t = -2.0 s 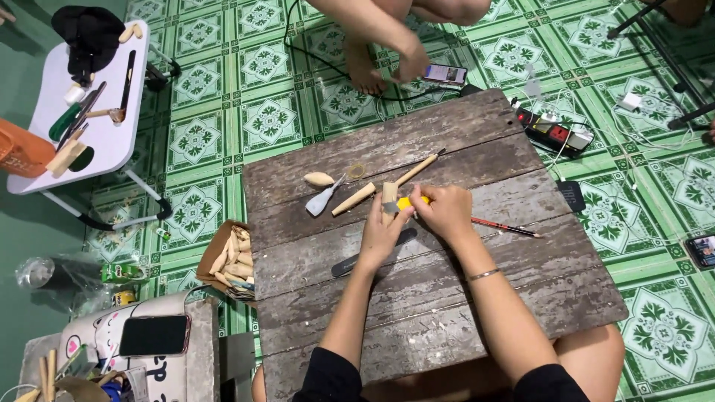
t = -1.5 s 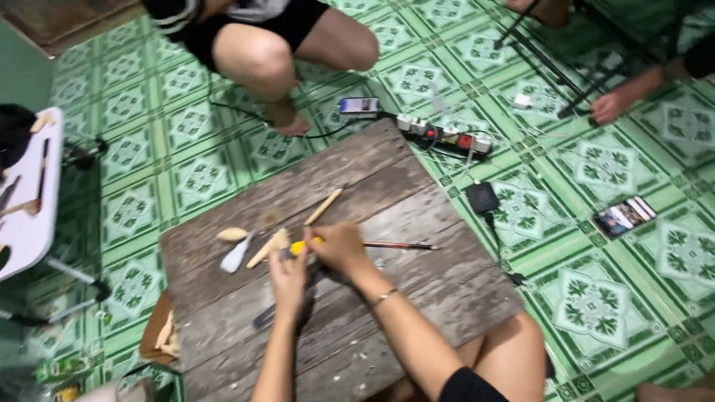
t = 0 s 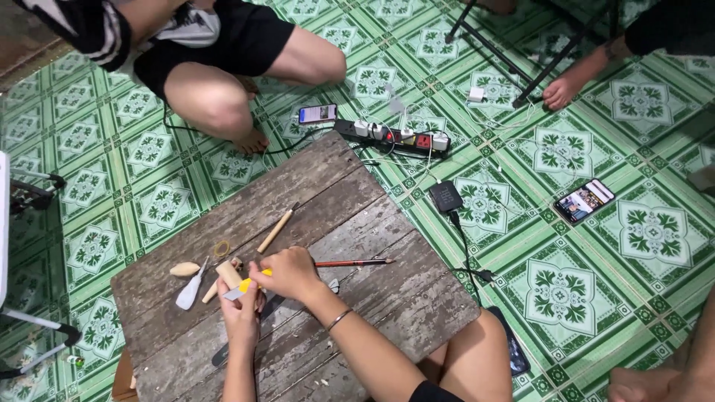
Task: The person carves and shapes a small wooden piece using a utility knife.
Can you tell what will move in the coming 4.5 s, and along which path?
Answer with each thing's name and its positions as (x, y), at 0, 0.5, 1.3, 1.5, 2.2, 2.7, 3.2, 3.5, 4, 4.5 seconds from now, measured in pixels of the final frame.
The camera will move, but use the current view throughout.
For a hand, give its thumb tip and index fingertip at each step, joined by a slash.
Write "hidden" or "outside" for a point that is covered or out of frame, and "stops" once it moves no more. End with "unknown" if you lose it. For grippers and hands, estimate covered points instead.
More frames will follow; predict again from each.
yellow utility knife: (250, 283) (256, 274) (259, 269) (258, 273) (259, 272) (256, 280) (253, 271) (256, 280) (255, 271) (259, 273)
left hand: (254, 284)/(234, 263) (260, 278)/(235, 265) (255, 280)/(236, 265) (254, 277)/(238, 262) (254, 284)/(242, 269) (257, 288)/(235, 266) (250, 280)/(246, 274) (252, 289)/(233, 265) (251, 279)/(245, 272) (252, 281)/(242, 272)

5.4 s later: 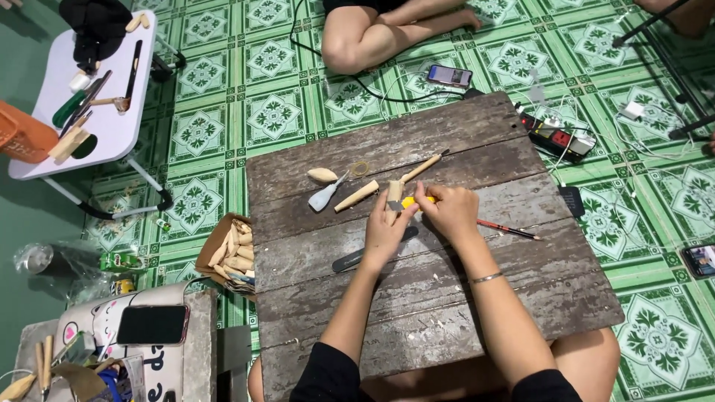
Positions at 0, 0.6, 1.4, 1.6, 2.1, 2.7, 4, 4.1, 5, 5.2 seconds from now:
yellow utility knife: (413, 201) (414, 201) (414, 197) (410, 195) (416, 194) (416, 198) (422, 189) (417, 192) (411, 198) (410, 205)
left hand: (418, 206)/(397, 188) (420, 202)/(396, 183) (415, 200)/(394, 189) (409, 198)/(391, 190) (413, 203)/(393, 189) (411, 208)/(400, 186) (385, 197)/(393, 186) (387, 196)/(394, 182) (413, 204)/(386, 179) (412, 212)/(380, 181)
right hand: (418, 187)/(433, 206) (416, 186)/(436, 206) (414, 183)/(431, 204) (409, 182)/(423, 208) (418, 180)/(431, 205) (423, 180)/(435, 204) (426, 173)/(431, 202) (419, 177)/(426, 202) (416, 185)/(428, 205) (413, 191)/(426, 207)

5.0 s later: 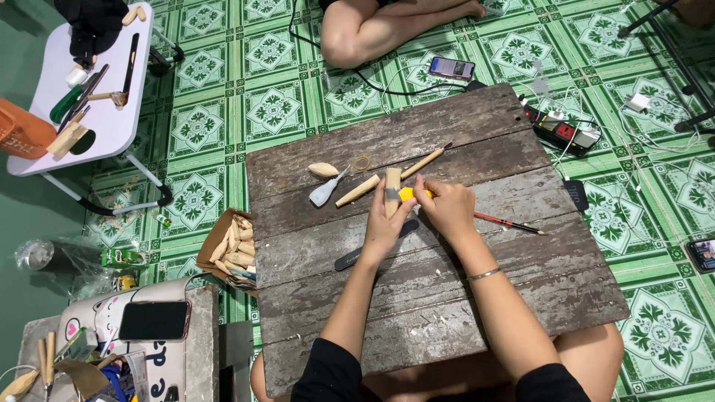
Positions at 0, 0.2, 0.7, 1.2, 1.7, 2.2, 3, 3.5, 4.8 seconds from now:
left hand: (414, 201)/(387, 175) (413, 209)/(381, 177) (405, 192)/(391, 179) (421, 208)/(392, 177) (416, 211)/(392, 176) (415, 201)/(397, 181) (416, 208)/(391, 179) (416, 202)/(396, 181) (399, 204)/(390, 180)

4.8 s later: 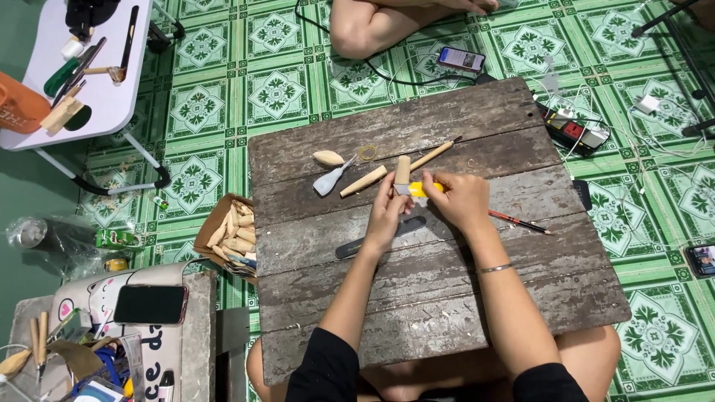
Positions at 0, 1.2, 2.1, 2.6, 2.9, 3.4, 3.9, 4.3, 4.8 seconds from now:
left hand: (405, 195)/(397, 170) (424, 190)/(411, 176) (424, 193)/(413, 173) (424, 194)/(411, 179) (425, 191)/(412, 182) (424, 191)/(411, 181) (421, 194)/(405, 165) (424, 195)/(411, 175) (427, 189)/(410, 172)

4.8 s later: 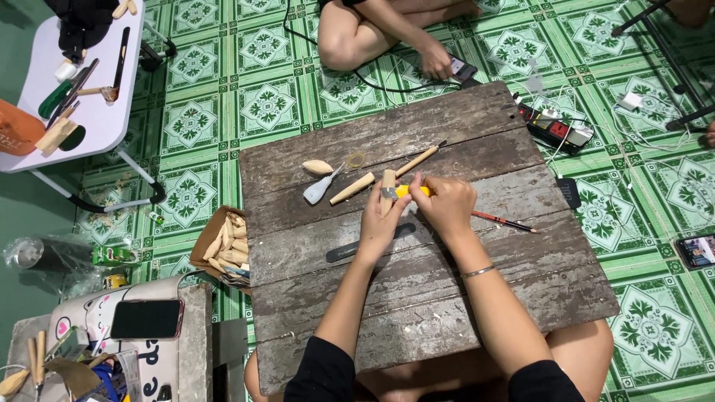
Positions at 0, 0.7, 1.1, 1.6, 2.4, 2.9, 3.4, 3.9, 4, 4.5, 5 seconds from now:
left hand: (413, 195)/(395, 179) (412, 194)/(396, 186) (408, 191)/(396, 193) (408, 192)/(401, 195) (412, 200)/(396, 178) (410, 198)/(399, 186) (411, 205)/(395, 179) (413, 199)/(396, 180) (412, 199)/(386, 175) (414, 203)/(386, 170) (413, 203)/(376, 171)

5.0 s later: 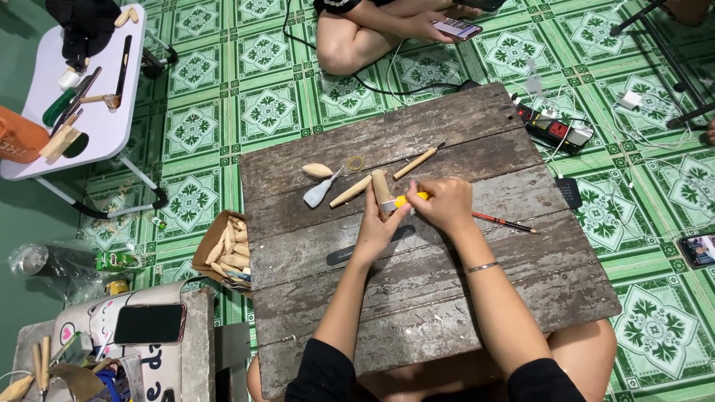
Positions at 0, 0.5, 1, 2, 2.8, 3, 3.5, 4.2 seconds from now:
left hand: (412, 205)/(375, 174) (410, 206)/(387, 177) (412, 202)/(383, 177) (410, 204)/(379, 179) (409, 205)/(382, 180) (408, 206)/(381, 176) (399, 204)/(379, 179) (403, 199)/(392, 177)
right hand: (412, 185)/(427, 200) (416, 182)/(429, 200) (415, 182)/(429, 201) (411, 184)/(428, 199) (418, 181)/(428, 197) (415, 183)/(426, 198) (415, 178)/(421, 187) (420, 173)/(421, 190)

